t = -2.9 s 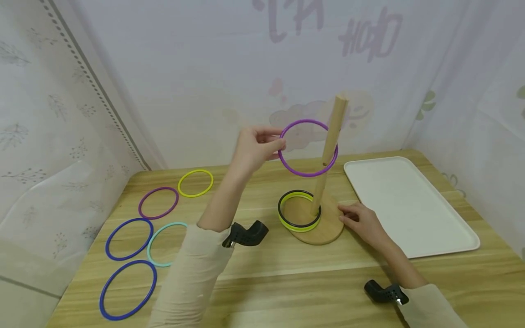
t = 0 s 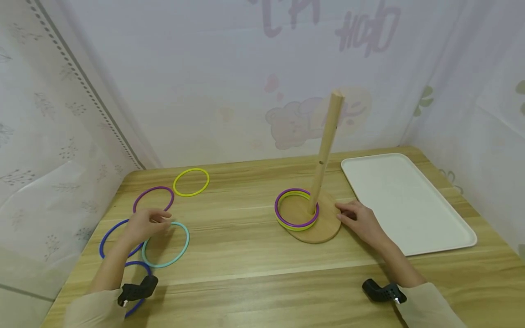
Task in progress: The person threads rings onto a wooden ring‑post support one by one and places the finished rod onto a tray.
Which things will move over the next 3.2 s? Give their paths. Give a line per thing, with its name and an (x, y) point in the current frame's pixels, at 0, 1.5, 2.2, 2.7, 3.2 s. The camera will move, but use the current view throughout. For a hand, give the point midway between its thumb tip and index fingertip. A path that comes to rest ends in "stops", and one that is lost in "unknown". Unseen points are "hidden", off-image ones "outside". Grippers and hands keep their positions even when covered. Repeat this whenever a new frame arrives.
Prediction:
turquoise ring: (166, 244) (172, 238) (197, 207) (239, 141) (285, 80)
left hand: (163, 222) (155, 220) (178, 190) (209, 127) (243, 66)

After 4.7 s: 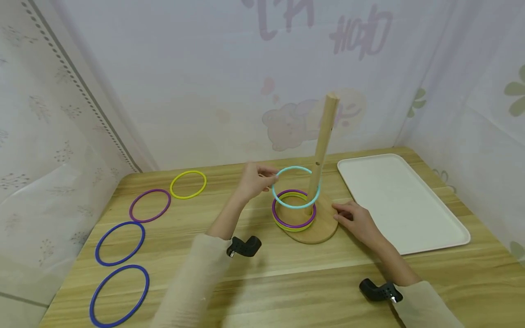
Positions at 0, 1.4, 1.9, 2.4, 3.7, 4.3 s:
turquoise ring: (296, 187) (294, 205) stops
yellow ring: (189, 184) (189, 184) (189, 184) (189, 184) (202, 190) (206, 191)
left hand: (273, 176) (238, 190) (179, 188) (175, 191) (178, 196) (180, 193)

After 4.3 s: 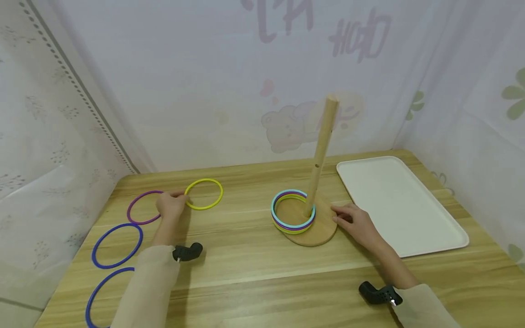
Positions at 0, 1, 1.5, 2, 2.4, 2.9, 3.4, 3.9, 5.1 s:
yellow ring: (203, 194) (225, 158) (270, 103) (310, 101) (299, 156) (295, 191) (294, 207) stops
left hand: (178, 196) (202, 150) (233, 97) (276, 91) (273, 139) (272, 180) (271, 196) (268, 197) (129, 202)

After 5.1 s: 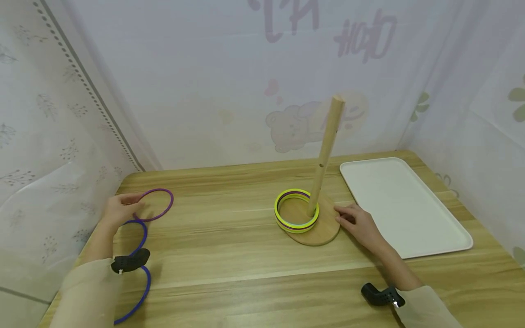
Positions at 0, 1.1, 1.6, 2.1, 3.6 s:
purple ring: (153, 205) (154, 205) (163, 206) (180, 202) (275, 106)
left hand: (135, 199) (127, 212) (135, 210) (153, 196) (238, 86)

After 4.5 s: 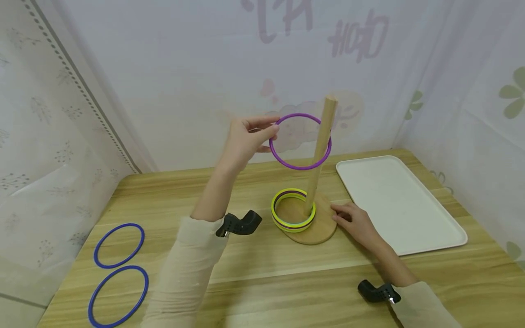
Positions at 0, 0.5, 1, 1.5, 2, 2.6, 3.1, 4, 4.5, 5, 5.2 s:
purple ring: hidden (295, 183) (295, 198) (293, 203) stops
blue ring: (119, 245) (119, 245) (119, 245) (119, 245) (119, 245) (119, 245) (119, 245) (121, 244) (131, 237) (143, 228) (149, 224)

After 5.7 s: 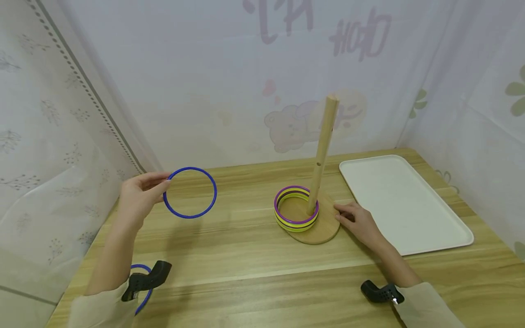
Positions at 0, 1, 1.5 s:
blue ring: (189, 192) (294, 108) (309, 113)
left hand: (163, 179) (256, 90) (275, 98)

